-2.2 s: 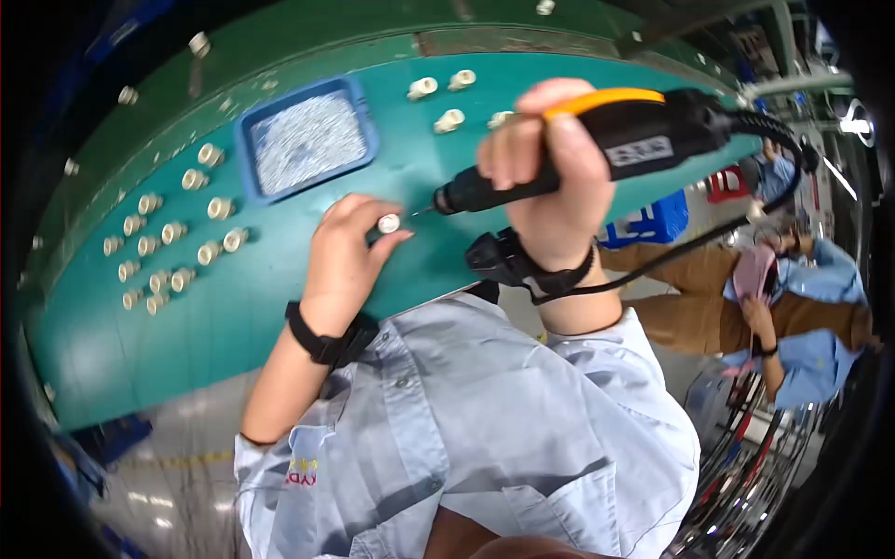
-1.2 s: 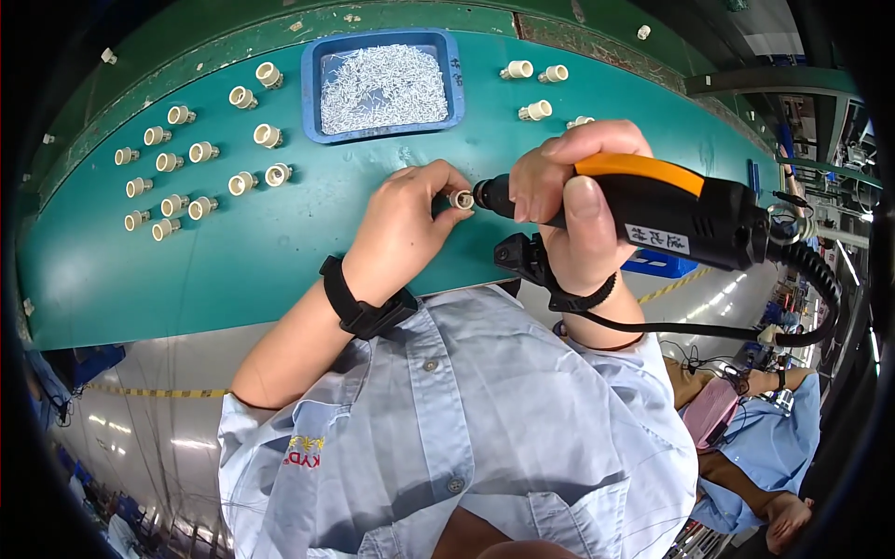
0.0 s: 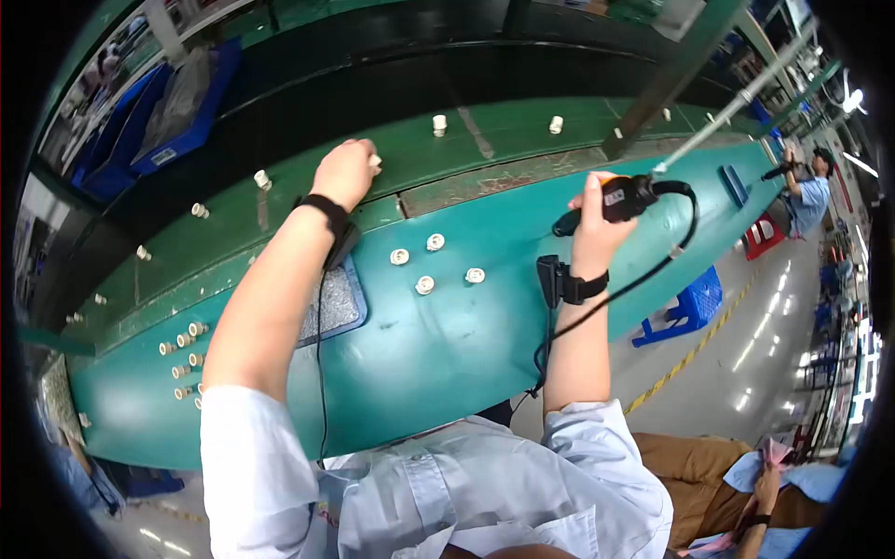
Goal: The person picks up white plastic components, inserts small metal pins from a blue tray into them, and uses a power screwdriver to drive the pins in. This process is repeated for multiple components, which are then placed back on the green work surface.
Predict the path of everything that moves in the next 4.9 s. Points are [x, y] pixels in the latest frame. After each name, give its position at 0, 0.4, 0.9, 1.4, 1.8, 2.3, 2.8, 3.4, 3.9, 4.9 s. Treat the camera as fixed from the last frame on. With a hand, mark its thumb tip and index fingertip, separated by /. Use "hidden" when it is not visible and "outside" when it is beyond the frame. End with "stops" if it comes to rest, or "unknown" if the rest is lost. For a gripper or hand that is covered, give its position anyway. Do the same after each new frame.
black and orange power screwdriver: [613, 201] [614, 215] [619, 218] [604, 208] [557, 242] [529, 269] [529, 253] [532, 263] [537, 285] [515, 298]
white plastic component: [375, 164] [410, 148] [465, 127] stops
white plastic component: [439, 124] [451, 123] [423, 209] [386, 339] [381, 335] [388, 333] stops
left hand: [377, 174]/[373, 161] [452, 125]/[443, 110] [480, 129]/[483, 129] [384, 348]/[387, 334] [395, 345]/[394, 324] [355, 300]/[346, 295] [345, 294]/[340, 291] [341, 285]/[338, 281] [409, 358]/[405, 350] [431, 362]/[426, 348]
right hand: [594, 177]/[594, 176] [591, 187]/[595, 185] [598, 189]/[599, 186] [572, 185]/[572, 179] [531, 225]/[523, 214] [488, 265]/[487, 250] [481, 252]/[482, 242] [476, 270]/[470, 247] [453, 303]/[457, 278] [464, 309]/[460, 286]

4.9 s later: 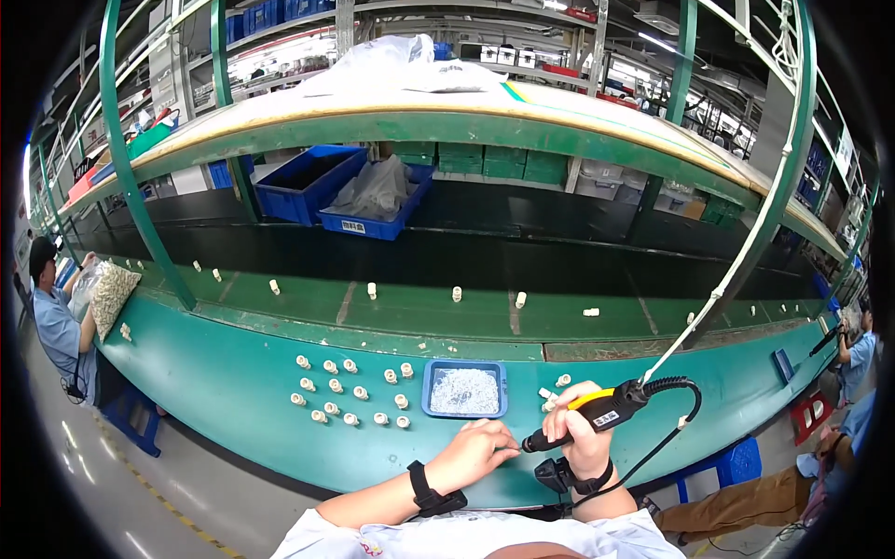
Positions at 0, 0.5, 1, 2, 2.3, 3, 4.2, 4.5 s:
black and orange power screwdriver: [594, 414] [622, 424] [649, 447] [643, 454] [646, 453] [659, 445] [530, 393] [526, 391]
clear plastic bag of screws: [454, 75] [469, 77] [454, 48] [657, 365] stops
left hand: [515, 458]/[514, 449] [459, 97]/[446, 71] [454, 19]/[435, 18] [645, 356]/[644, 357] [632, 379]/[626, 380] [601, 431]/[608, 412] [496, 440]/[494, 426] [496, 440]/[493, 427]
right hand: [566, 412]/[566, 402] [599, 419]/[597, 410] [626, 440]/[626, 434] [617, 454]/[618, 447] [620, 452]/[620, 445] [649, 437]/[641, 427] [512, 386]/[516, 377] [505, 389]/[511, 383]

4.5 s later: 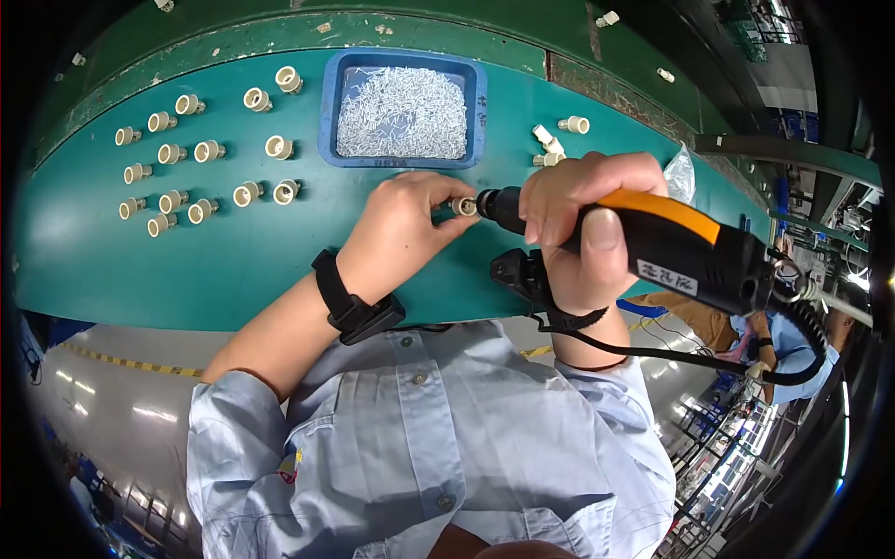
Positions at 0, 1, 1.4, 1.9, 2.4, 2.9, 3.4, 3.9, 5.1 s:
black and orange power screwdriver: [643, 242] [698, 287] [699, 286] [699, 279] [699, 294] [697, 283] [683, 318] [671, 293] [633, 251]
left hand: [468, 221]/[465, 196] [433, 139]/[434, 120] [412, 112]/[421, 104] [417, 120]/[419, 110] [412, 125]/[417, 115] [423, 130]/[422, 124] [460, 245]/[460, 232] [471, 221]/[467, 206] [455, 227]/[465, 202]
right hand: [600, 218]/[583, 178] [695, 279]/[679, 239] [691, 276]/[675, 236] [710, 267]/[687, 210] [714, 294]/[697, 216] [713, 283]/[693, 194] [713, 377]/[694, 281] [679, 301]/[651, 219] [607, 235]/[583, 178]

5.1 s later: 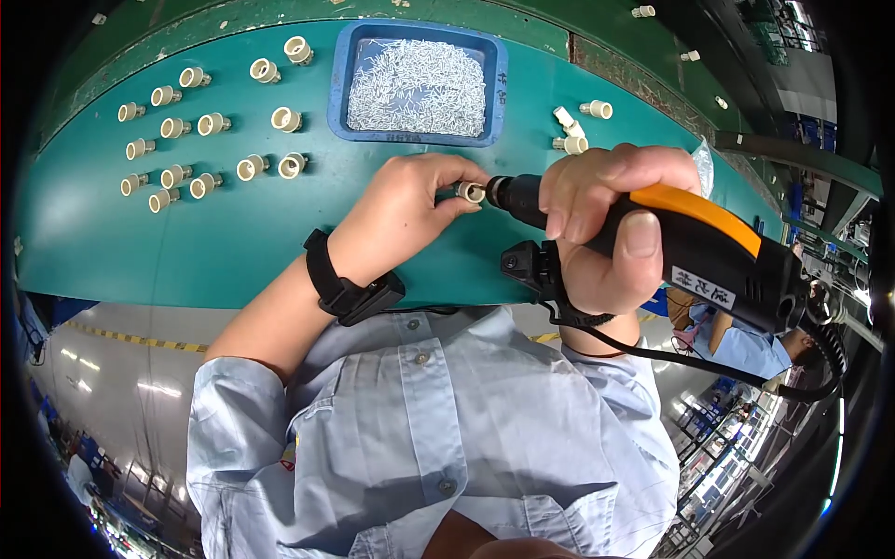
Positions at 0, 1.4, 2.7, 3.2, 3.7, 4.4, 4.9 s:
black and orange power screwdriver: [664, 242] [707, 303] [694, 260] [696, 278] [688, 265] [692, 265] [696, 271]
white plastic component: [471, 193] hidden hidden hidden hidden outside outside
left hand: [470, 205]/[481, 180] outside unknown
right hand: [640, 222]/[613, 159] [698, 306]/[691, 261] [692, 236]/[682, 206] [685, 258]/[673, 219] [674, 251]/[664, 210] [680, 256]/[669, 214] [682, 266]/[668, 221]

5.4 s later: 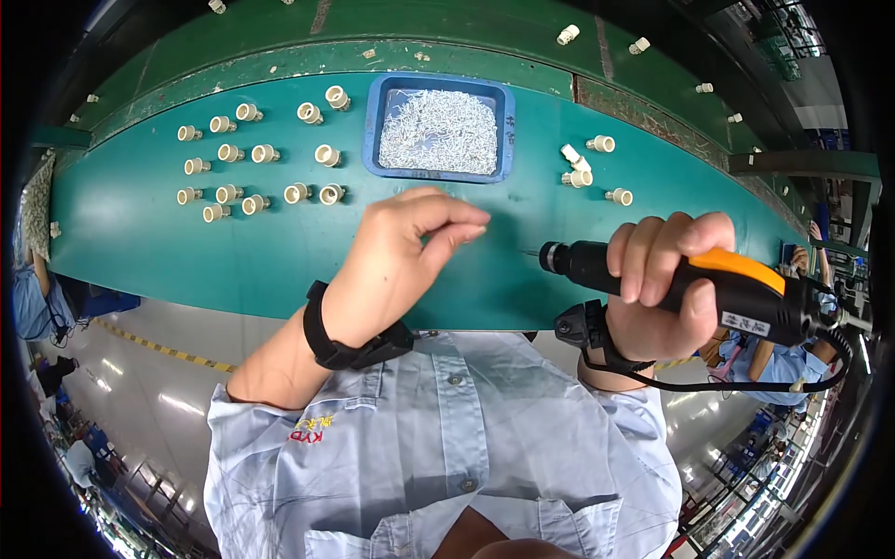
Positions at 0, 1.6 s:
black and orange power screwdriver: [699, 288] [658, 329]
small metal screw: [488, 226] [498, 278]
left hand: [469, 230]/[479, 214] [476, 285]/[485, 263]
right hand: [715, 304]/[684, 236] [682, 407]/[674, 317]

